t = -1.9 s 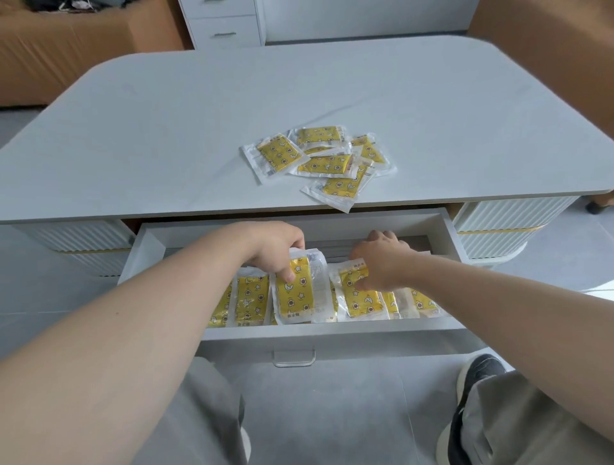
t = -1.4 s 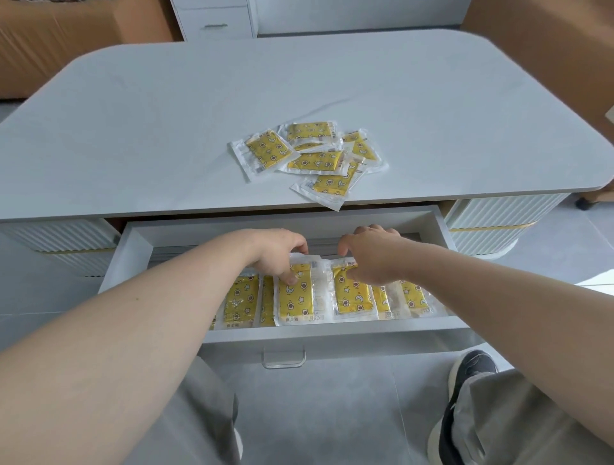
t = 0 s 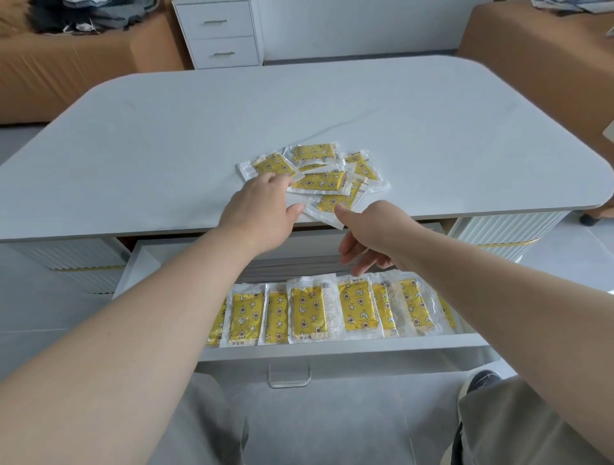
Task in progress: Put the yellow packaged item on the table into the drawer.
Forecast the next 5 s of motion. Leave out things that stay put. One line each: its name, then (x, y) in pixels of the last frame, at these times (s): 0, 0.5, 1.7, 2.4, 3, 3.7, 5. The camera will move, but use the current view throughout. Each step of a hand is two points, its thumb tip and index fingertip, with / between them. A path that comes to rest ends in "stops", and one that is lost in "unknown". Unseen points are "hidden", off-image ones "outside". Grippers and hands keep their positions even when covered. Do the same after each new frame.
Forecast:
yellow patterned packet: (272, 169) (269, 186) (280, 219) (271, 272) (283, 313) (280, 317) (280, 317)
yellow patterned packet: (338, 197) (337, 199) (372, 190) (331, 199) (319, 240) (289, 285) (242, 317)
left hand: (301, 203)/(289, 181) (282, 202)/(265, 204) (290, 207)/(272, 196) (287, 249)/(281, 239) (295, 295)/(286, 283) (278, 276)/(285, 253) (316, 185)/(307, 159)
right hand: (341, 207)/(347, 255) (339, 218)/(337, 249) (382, 186)/(379, 169) (335, 210)/(338, 176) (321, 249)/(313, 223) (297, 280)/(309, 268) (335, 191)/(348, 165)

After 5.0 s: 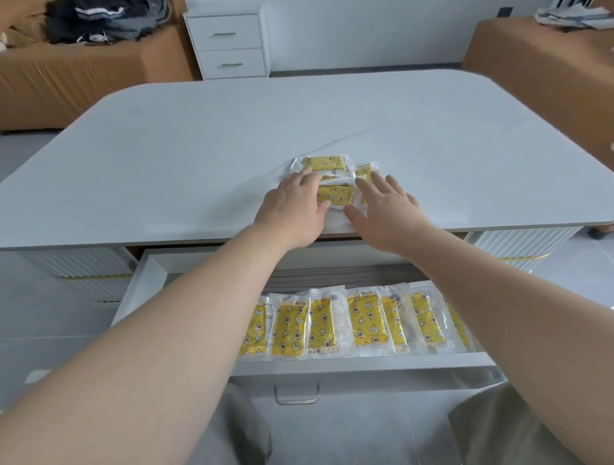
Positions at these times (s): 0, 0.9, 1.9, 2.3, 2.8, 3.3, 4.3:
yellow patterned packet: (329, 196) (292, 205) (257, 241) (214, 314) (216, 333) stops
yellow patterned packet: (367, 180) (371, 206) (332, 214) (289, 265) (281, 280) (242, 296) (182, 335)
left hand: (327, 198)/(318, 172) (279, 208)/(274, 205) (262, 224)/(254, 206) (216, 310)/(216, 293) (227, 323)/(206, 297) (253, 288)/(246, 268) (202, 316)/(190, 286)
right hand: (347, 204)/(359, 177) (360, 201)/(377, 201) (336, 199)/(341, 167) (301, 248)/(294, 212) (289, 261)/(283, 228) (270, 269)/(280, 260) (278, 265)/(281, 266)

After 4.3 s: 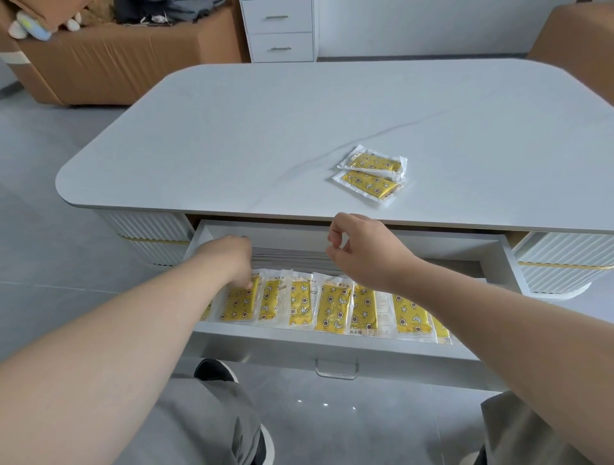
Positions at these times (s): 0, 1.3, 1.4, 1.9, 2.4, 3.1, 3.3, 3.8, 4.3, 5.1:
yellow patterned packet: (369, 184) (376, 187) (378, 189) (372, 191) (370, 183) (330, 190) (289, 240) (218, 290) (213, 301) hidden
yellow patterned packet: (375, 163) (391, 181) (391, 183) (394, 187) (399, 183) (370, 191) (354, 221) (347, 243) (342, 248) (223, 288)
left hand: (252, 285)/(241, 257) (365, 194)/(357, 198) (373, 196)/(357, 197) (381, 202)/(351, 178) (370, 196)/(357, 152) (323, 184)/(320, 180) (280, 241)/(283, 223) (212, 287)/(204, 273) (238, 290)/(218, 266) (214, 278)/(226, 273)
right hand: (332, 245)/(336, 245) (390, 184)/(400, 182) (392, 187)/(399, 189) (389, 194)/(402, 176) (385, 196)/(420, 143) (370, 180)/(385, 170) (353, 212)/(364, 196) (347, 236)/(352, 212) (345, 243)/(348, 218) (322, 260)/(328, 247)

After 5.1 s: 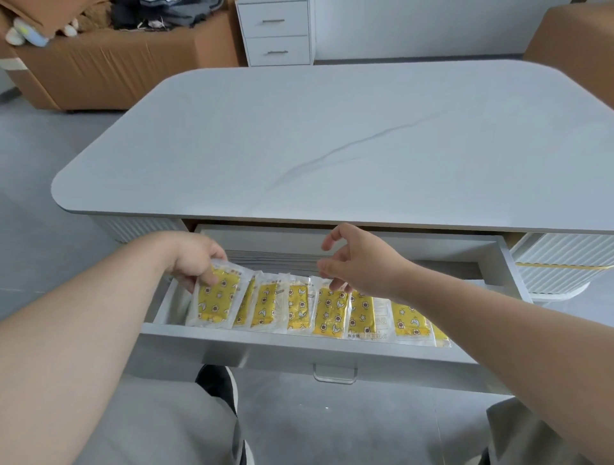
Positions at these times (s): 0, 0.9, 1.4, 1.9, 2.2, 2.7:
white drawer with metal handle: (336, 307) (336, 307) (344, 306) (346, 273) (342, 250) (340, 248)
yellow patterned packet: (219, 293) (216, 308) hidden hidden hidden hidden
left hand: (211, 283)/(222, 277) (304, 299)/(295, 254) (329, 374)/(355, 253) (329, 303)/(365, 207) (322, 245)/(356, 172) (320, 214)/(352, 159)
right hand: (319, 263)/(324, 250) (349, 270)/(351, 267) (397, 366)/(385, 289) (390, 313)/(389, 221) (382, 260)/(391, 184) (385, 230)/(386, 181)

